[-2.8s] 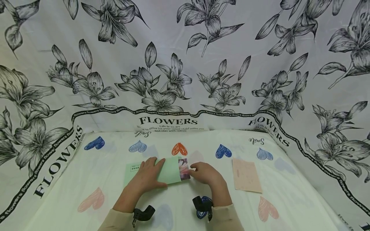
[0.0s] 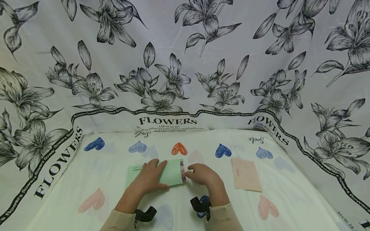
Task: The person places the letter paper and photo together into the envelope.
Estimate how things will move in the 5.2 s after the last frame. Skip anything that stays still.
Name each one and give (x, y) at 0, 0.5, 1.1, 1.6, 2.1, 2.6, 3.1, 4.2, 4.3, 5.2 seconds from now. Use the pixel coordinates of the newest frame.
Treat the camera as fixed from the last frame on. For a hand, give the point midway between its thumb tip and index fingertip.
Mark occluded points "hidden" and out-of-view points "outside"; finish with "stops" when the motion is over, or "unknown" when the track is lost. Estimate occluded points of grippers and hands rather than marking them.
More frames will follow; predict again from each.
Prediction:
right hand: (181, 174) (178, 176) (179, 176) (178, 176) (177, 177) (188, 170) (219, 159) (233, 173) (232, 173) (229, 172)

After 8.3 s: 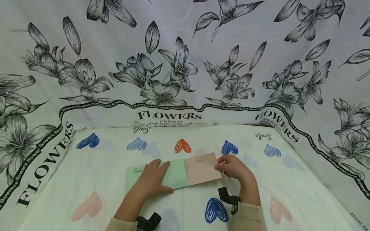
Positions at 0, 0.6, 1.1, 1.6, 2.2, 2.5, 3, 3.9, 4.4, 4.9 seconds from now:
folded pink letter paper: (202, 169) (201, 171) (199, 171) (198, 172) (197, 173) (195, 173) (196, 172) (194, 172) stops
right hand: (212, 167) (217, 168) (213, 172) (207, 175) (209, 175) (203, 176) (212, 172) (206, 171) (197, 175) (197, 175)

